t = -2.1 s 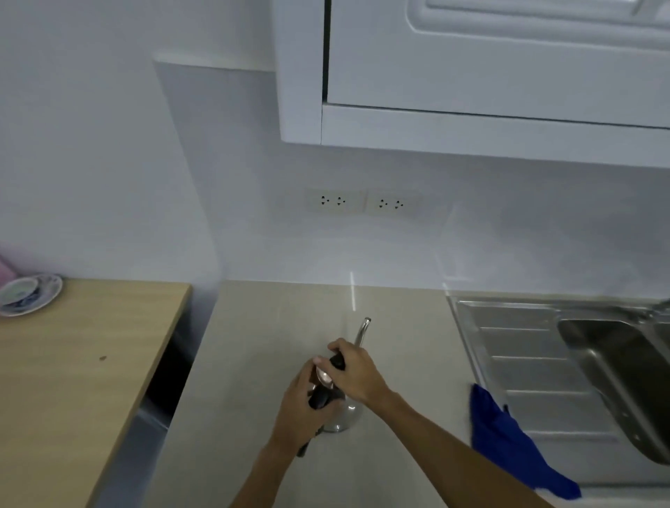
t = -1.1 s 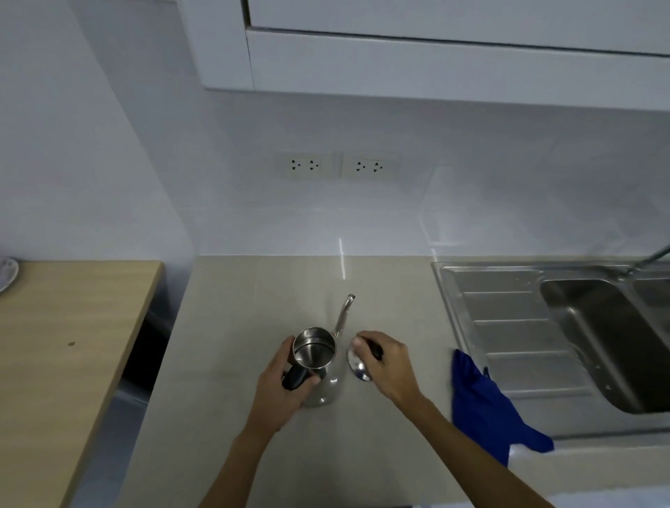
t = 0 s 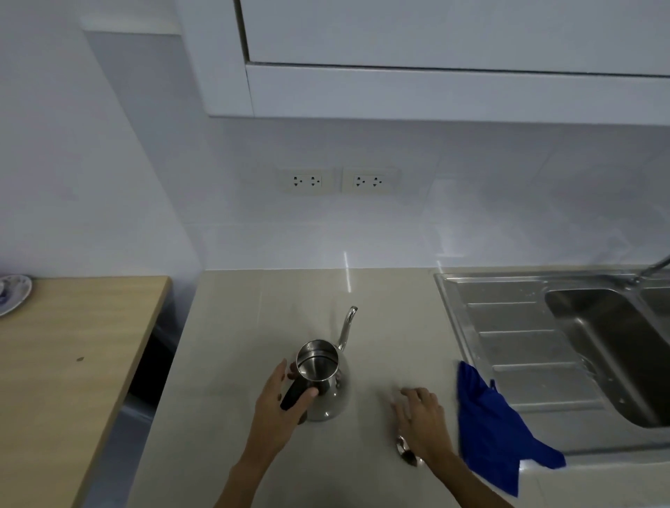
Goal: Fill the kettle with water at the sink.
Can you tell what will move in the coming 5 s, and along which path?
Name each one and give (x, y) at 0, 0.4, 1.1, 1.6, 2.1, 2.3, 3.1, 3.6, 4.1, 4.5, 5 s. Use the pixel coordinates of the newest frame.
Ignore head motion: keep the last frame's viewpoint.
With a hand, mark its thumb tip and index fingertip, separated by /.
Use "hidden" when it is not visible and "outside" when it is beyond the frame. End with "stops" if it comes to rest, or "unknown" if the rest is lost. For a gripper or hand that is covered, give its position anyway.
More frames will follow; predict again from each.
steel gooseneck kettle with black handle: (319, 384) (320, 382) (516, 402) outside outside outside (664, 310) (654, 300) (645, 302) (654, 302) (630, 307)
left hand: (312, 392)/(295, 363) (297, 384)/(298, 426) (506, 407)/(498, 447) outside outside outside outside outside (662, 313)/outside (663, 313)/outside (656, 315)/outside
right hand: (391, 398)/(398, 392) (352, 369)/(339, 377) (556, 409)/(518, 417) outside outside outside outside/(664, 305) outside/(668, 261) (652, 285)/(629, 261) (646, 310)/(637, 316) (648, 317)/(630, 329)

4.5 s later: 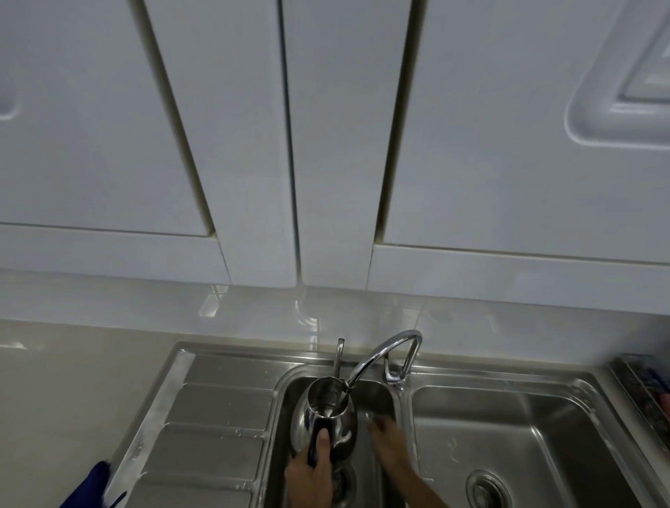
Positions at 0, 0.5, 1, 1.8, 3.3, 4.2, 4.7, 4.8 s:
steel gooseneck kettle with black handle: (326, 416) (319, 416) (325, 418) (334, 433) (333, 421) stops
left hand: (329, 432)/(336, 460) (319, 434)/(328, 460) (324, 437)/(333, 466) (336, 455)/(345, 492) (334, 440)/(337, 480) stops
right hand: (364, 420)/(365, 425) (350, 432)/(331, 445) (354, 434)/(336, 446) (362, 450)/(344, 462) (361, 435)/(343, 445) stops

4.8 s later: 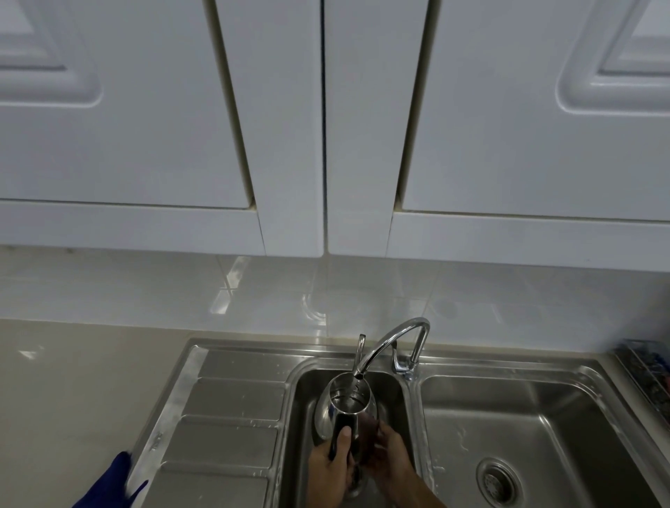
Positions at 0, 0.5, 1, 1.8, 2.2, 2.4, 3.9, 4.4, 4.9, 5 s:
right hand: (372, 424)/(356, 434) (373, 426)/(356, 437) (373, 425)/(357, 434) (372, 426)/(355, 435) (373, 425)/(356, 431) (374, 425)/(358, 432) (378, 428)/(363, 432) (371, 422)/(361, 429) (385, 404)/(383, 405) (394, 378)/(390, 368)

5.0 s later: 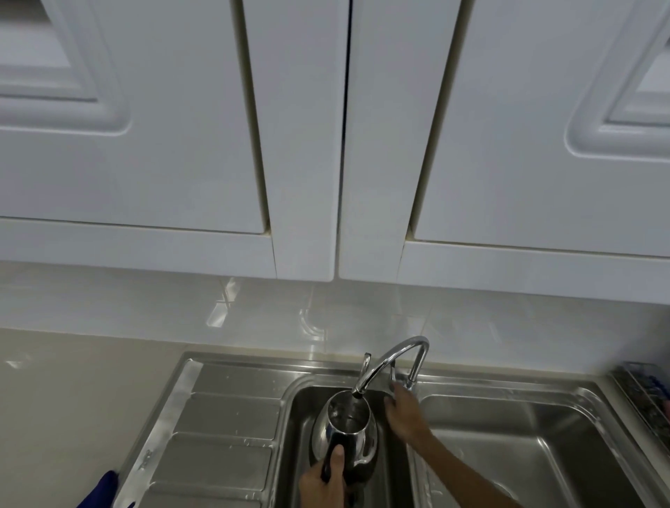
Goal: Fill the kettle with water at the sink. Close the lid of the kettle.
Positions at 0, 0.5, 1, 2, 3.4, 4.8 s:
steel gooseneck kettle with black handle: (345, 432) (347, 429) (353, 431) outside outside outside
chrome faucet lever: (393, 374) (389, 359) (397, 382) (394, 391) hidden hidden
left hand: (344, 449)/(351, 486) (349, 448)/(354, 478) (348, 447)/(353, 484) outside outside outside
right hand: (392, 397)/(388, 387) (394, 381)/(386, 356) (398, 399)/(398, 363) (338, 502)/outside outside outside

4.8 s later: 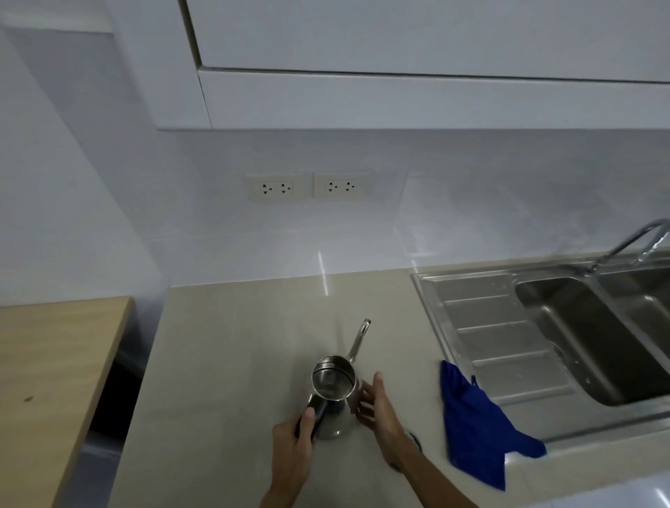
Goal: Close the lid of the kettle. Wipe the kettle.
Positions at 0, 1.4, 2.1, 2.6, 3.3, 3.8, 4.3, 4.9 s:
steel gooseneck kettle with black handle: (334, 397) (333, 401) (329, 409) (328, 409) (323, 409) (329, 404) (349, 397) (361, 395)
round steel kettle lid with black knob: (411, 445) (380, 365) (330, 378) (330, 377) (328, 376) (329, 374) (339, 380) (343, 378)
blue cloth: (479, 429) (479, 429) (479, 429) (479, 429) (479, 429) (479, 429) (474, 420) (437, 406)
left hand: (311, 408)/(312, 443) (333, 427)/(301, 396) (343, 414)/(309, 369) (342, 411)/(306, 369) (341, 411)/(310, 370) (344, 408)/(312, 371) (350, 405)/(314, 379) (345, 361)/(337, 344)
right hand: (374, 376)/(357, 384) (384, 376)/(383, 355) (337, 380)/(330, 368) (337, 372)/(331, 361) (307, 371)/(312, 354) (313, 377)/(320, 337) (456, 423)/(461, 396) (433, 403)/(433, 381)

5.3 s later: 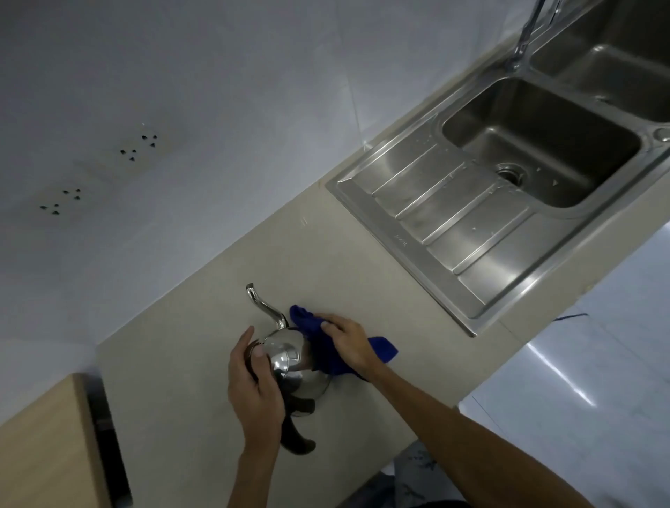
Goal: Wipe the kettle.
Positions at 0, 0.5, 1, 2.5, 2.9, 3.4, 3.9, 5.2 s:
steel gooseneck kettle with black handle: (291, 367) (280, 365) (270, 370) (281, 370) (284, 365) (291, 365) (283, 361) (280, 361)
blue cloth: (330, 346) (310, 376) (286, 376) (306, 375) (311, 374) (322, 387) (303, 360) (297, 372)
right hand: (327, 324)/(316, 317) (309, 352)/(304, 334) (281, 346)/(275, 330) (314, 371)/(314, 346) (311, 393)/(317, 359) (330, 389)/(340, 357) (315, 354)/(298, 331) (301, 344)/(289, 335)

